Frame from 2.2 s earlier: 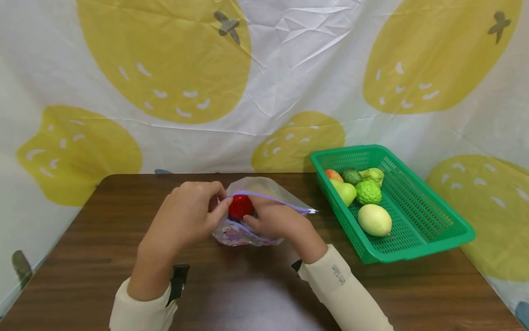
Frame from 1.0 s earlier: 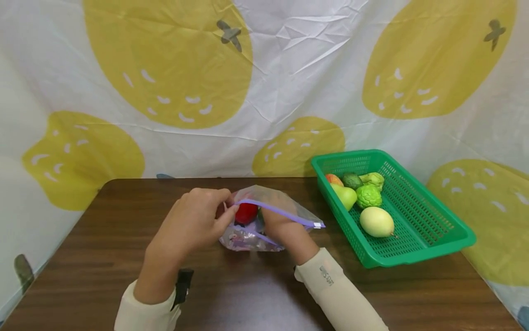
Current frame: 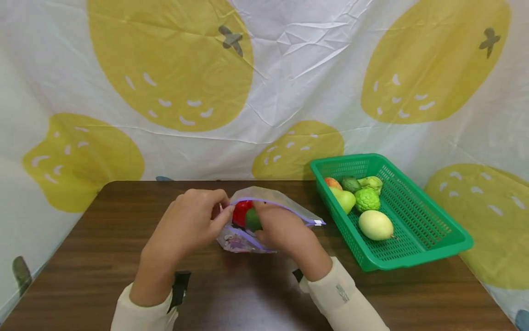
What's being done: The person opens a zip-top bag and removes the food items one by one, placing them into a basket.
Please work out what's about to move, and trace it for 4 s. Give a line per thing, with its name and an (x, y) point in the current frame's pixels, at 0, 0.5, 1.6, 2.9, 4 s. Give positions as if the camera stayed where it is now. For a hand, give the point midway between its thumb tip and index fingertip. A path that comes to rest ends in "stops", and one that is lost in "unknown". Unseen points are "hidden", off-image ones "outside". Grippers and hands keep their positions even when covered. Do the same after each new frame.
smooth dark green avocado: (255, 220) (252, 220) (253, 220) (274, 212) (351, 155)
right hand: (251, 216) (247, 216) (246, 219) (263, 208) (343, 158)

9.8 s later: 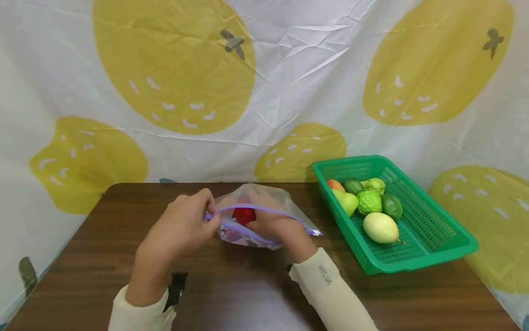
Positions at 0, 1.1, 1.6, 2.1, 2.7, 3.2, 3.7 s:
clear zip-top bag with purple zipper: (263, 215) (266, 207) (266, 208) (247, 218) stops
red bell pepper: (245, 215) (239, 212) (239, 214) (247, 217) (279, 198) (319, 200) (354, 183)
left hand: (213, 213) (208, 201) (210, 202) (204, 202) stops
right hand: (232, 217) (236, 210) (236, 213) (243, 215) (278, 200) (309, 197) (341, 186)

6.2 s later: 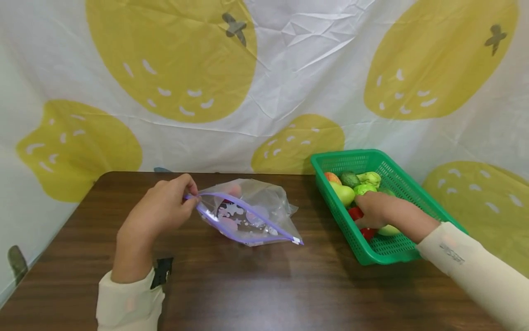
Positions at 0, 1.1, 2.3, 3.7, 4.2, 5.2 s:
clear zip-top bag with purple zipper: (249, 211) (250, 204) (254, 199) (251, 198) (251, 198) (247, 196)
red strawberry: (231, 195) (231, 195) (222, 189) hidden hidden hidden
left hand: (197, 195) (199, 196) (216, 202) (210, 203) (204, 201) (201, 199)
right hand: (347, 216) (235, 235) (218, 190) (230, 201) (223, 216) (229, 228)

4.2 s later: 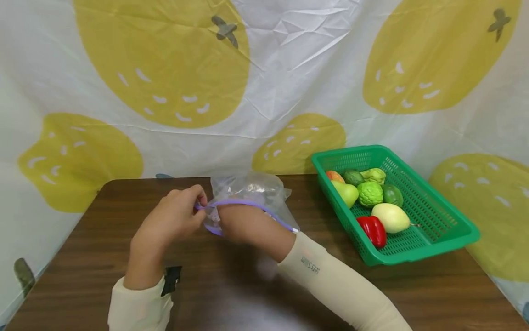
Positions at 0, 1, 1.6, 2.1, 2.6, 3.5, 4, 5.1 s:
clear zip-top bag with purple zipper: (250, 200) (247, 199) (241, 209) (247, 209) stops
red strawberry: hidden hidden (280, 208) (319, 194) (350, 176) (399, 178) (415, 203) (414, 227)
right hand: (224, 220) (227, 232) (265, 212) (303, 196) (334, 178) (382, 178) (395, 194) (397, 214)

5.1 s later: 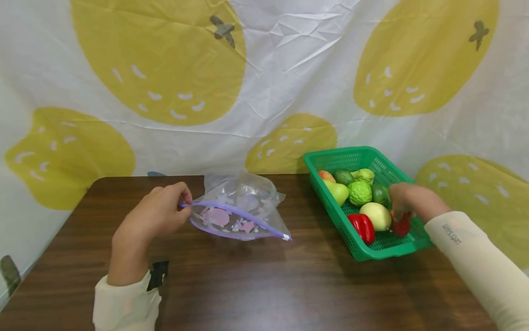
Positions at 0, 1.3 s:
right hand: (385, 212) (299, 184)

